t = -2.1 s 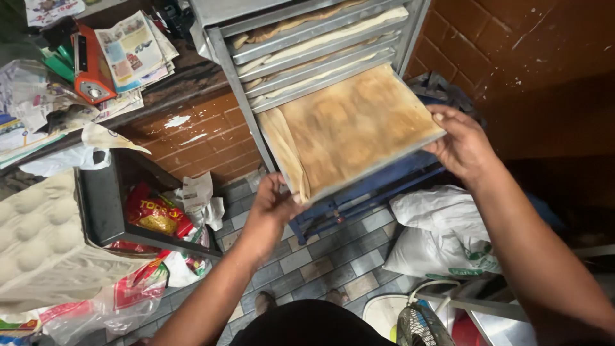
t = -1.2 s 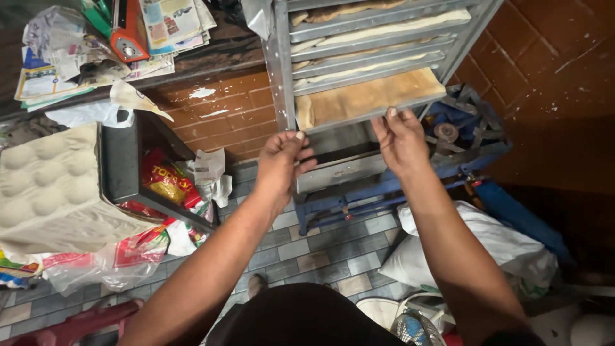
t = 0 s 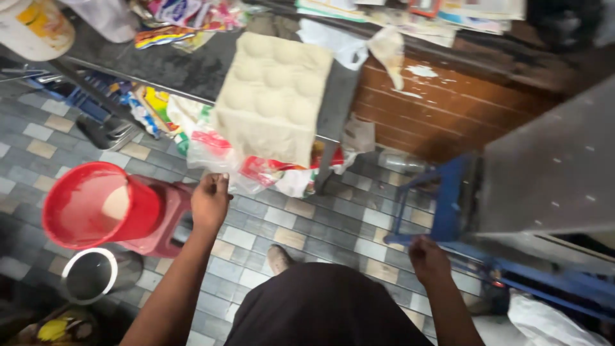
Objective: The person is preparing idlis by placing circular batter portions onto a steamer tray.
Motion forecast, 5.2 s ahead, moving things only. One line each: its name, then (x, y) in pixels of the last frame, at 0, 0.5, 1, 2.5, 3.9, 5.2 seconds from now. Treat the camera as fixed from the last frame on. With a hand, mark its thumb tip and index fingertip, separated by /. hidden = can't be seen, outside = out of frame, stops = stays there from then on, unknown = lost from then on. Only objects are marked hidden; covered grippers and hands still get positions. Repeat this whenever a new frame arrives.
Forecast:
idli tray lined with cream cloth: (274, 91) (274, 91) (265, 55) (265, 45) (30, 243) outside
long-handled metal ladle: hidden hidden hidden hidden (129, 173) (140, 191)
left hand: (226, 176)/(226, 181) (220, 102)/(218, 100) (223, 95)/(221, 95) (216, 90)/(214, 96) outside/(34, 310) outside
right hand: (421, 239)/(420, 238) (330, 127)/(331, 126) (316, 117)/(320, 119) (310, 102)/(307, 96) (154, 176)/(152, 183) (168, 184)/(168, 182)

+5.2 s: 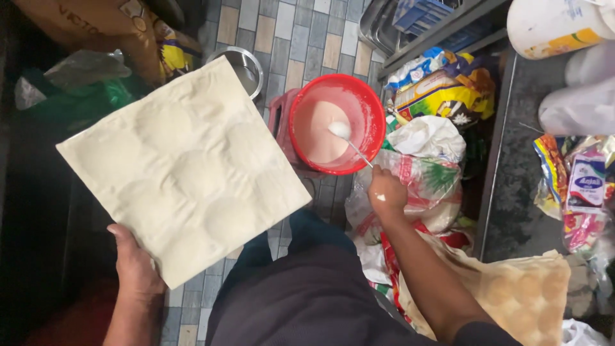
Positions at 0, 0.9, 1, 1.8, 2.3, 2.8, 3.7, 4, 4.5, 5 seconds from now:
idli tray lined with cream cloth: (187, 171) (214, 171) (216, 171) (222, 165) (272, 161) (275, 162) (270, 162) (269, 158) (174, 180) (178, 176)
long-handled metal ladle: (355, 147) (331, 128) (327, 134) (362, 156) (393, 177) (319, 188) (335, 171) (376, 161) (334, 130) (326, 140)
left hand: (109, 224)/(139, 210) (134, 214)/(166, 208) (136, 214)/(170, 203) (144, 204)/(180, 191) (192, 186)/(230, 176) (190, 190)/(235, 175) (186, 195)/(230, 177) (179, 195)/(223, 177) (84, 240)/(126, 212) (88, 231)/(133, 207)
right hand: (375, 181)/(378, 173) (342, 147)/(343, 146) (342, 148)/(342, 147) (371, 177)/(364, 183) (409, 214)/(397, 220) (360, 232)/(364, 224) (371, 222)/(372, 211) (413, 208)/(392, 213) (354, 145)/(355, 141) (347, 154)/(354, 158)

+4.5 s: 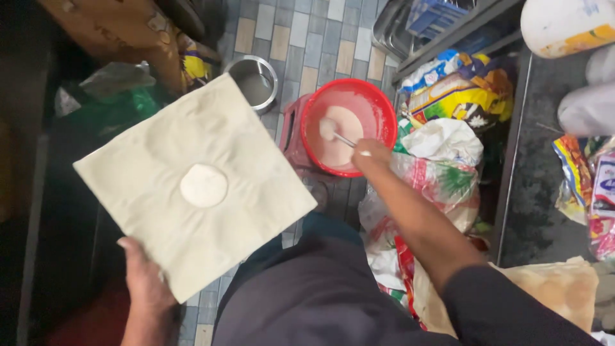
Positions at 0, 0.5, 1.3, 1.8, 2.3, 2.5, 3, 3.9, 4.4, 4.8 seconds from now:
idli tray lined with cream cloth: (198, 185) (201, 182) (275, 152) (271, 154) (268, 150) (267, 149) (234, 158) (228, 174) (249, 179) (256, 176)
long-handled metal ladle: (341, 138) (334, 149) (368, 198) (339, 211) (345, 208) (343, 204) (394, 160) (363, 156) (381, 185) (396, 205)
left hand: (122, 239)/(154, 216) (124, 231)/(160, 211) (208, 182)/(244, 166) (198, 189)/(239, 167) (194, 193)/(234, 169) (194, 195)/(233, 170) (162, 208)/(195, 187) (159, 215)/(187, 197) (180, 213)/(209, 199) (186, 209)/(218, 195)
right hand: (360, 152)/(361, 149) (354, 161)/(361, 165) (397, 243)/(392, 237) (380, 253)/(381, 241) (389, 252)/(386, 239) (386, 244)/(386, 232) (408, 185)/(413, 198) (383, 176)/(383, 182) (389, 205)/(383, 211) (412, 236)/(404, 244)

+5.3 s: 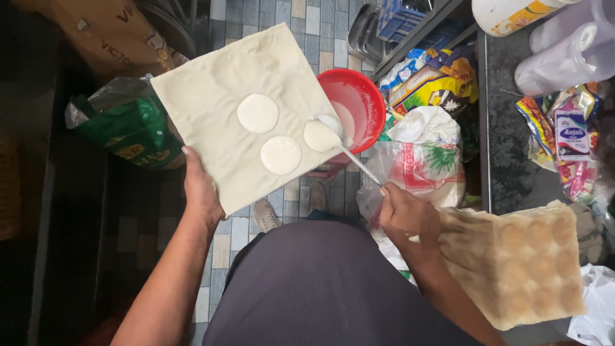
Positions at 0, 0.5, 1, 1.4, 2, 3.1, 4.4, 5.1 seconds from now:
idli tray lined with cream cloth: (252, 116) (252, 121) (252, 124) (226, 133) (223, 136) (291, 150) (281, 163) (246, 163)
long-handled metal ladle: (351, 156) (355, 159) (377, 158) (360, 135) (330, 127) (381, 162) (398, 162) (337, 130)
left hand: (185, 146)/(216, 139) (185, 151)/(216, 144) (182, 158)/(214, 148) (158, 172)/(187, 161) (157, 168)/(184, 159) (219, 170)/(250, 163) (206, 188)/(236, 175) (183, 193)/(204, 188)
right hand: (385, 193)/(386, 189) (386, 197)/(387, 186) (399, 187)/(386, 193) (375, 154)/(371, 162) (338, 133)/(339, 133) (408, 206)/(405, 185) (422, 200)/(403, 192) (347, 143)/(346, 142)

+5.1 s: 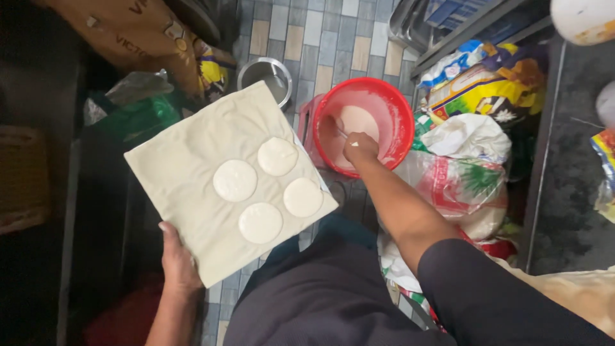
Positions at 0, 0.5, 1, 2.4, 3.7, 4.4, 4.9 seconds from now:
idli tray lined with cream cloth: (233, 182) (233, 175) (264, 202) (280, 218) (247, 187) (273, 215) (291, 237)
long-handled metal ladle: (340, 132) (361, 159) (392, 193) (369, 186) (355, 151) (406, 209) (321, 234)
left hand: (162, 223)/(190, 209) (161, 215)/(190, 200) (190, 228)/(221, 214) (201, 236)/(240, 221) (168, 222)/(202, 207) (196, 234)/(230, 221) (209, 249)/(251, 234)
right hand: (352, 147)/(351, 145) (379, 181)/(371, 184) (407, 226)/(398, 226) (396, 233)/(400, 216) (371, 164)/(376, 169) (425, 246)/(413, 251) (356, 282)/(361, 263)

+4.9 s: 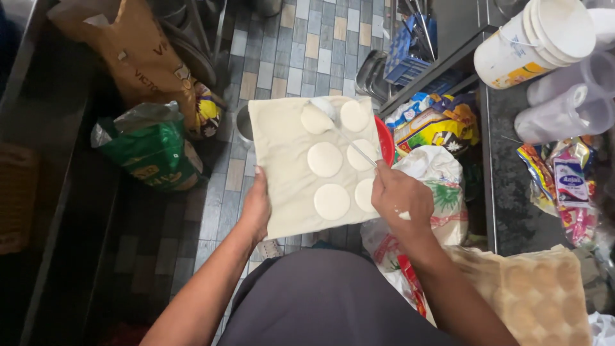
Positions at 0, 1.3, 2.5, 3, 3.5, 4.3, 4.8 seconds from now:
idli tray lined with cream cloth: (319, 164) (295, 152) (254, 136) (297, 144) (316, 141) (315, 139) (317, 136)
long-handled metal ladle: (350, 142) (410, 117) (356, 156) (409, 151) (314, 162) (313, 154) (353, 133)
left hand: (258, 167)/(283, 171) (232, 165)/(249, 168) (195, 151)/(214, 152) (232, 160)/(261, 166) (247, 151)/(282, 153) (246, 150)/(282, 153) (247, 146)/(284, 148)
right hand: (377, 175)/(379, 164) (429, 139)/(417, 143) (371, 175)/(366, 179) (427, 177)/(420, 187) (351, 197)/(349, 187) (354, 191)/(349, 172) (383, 165)/(371, 169)

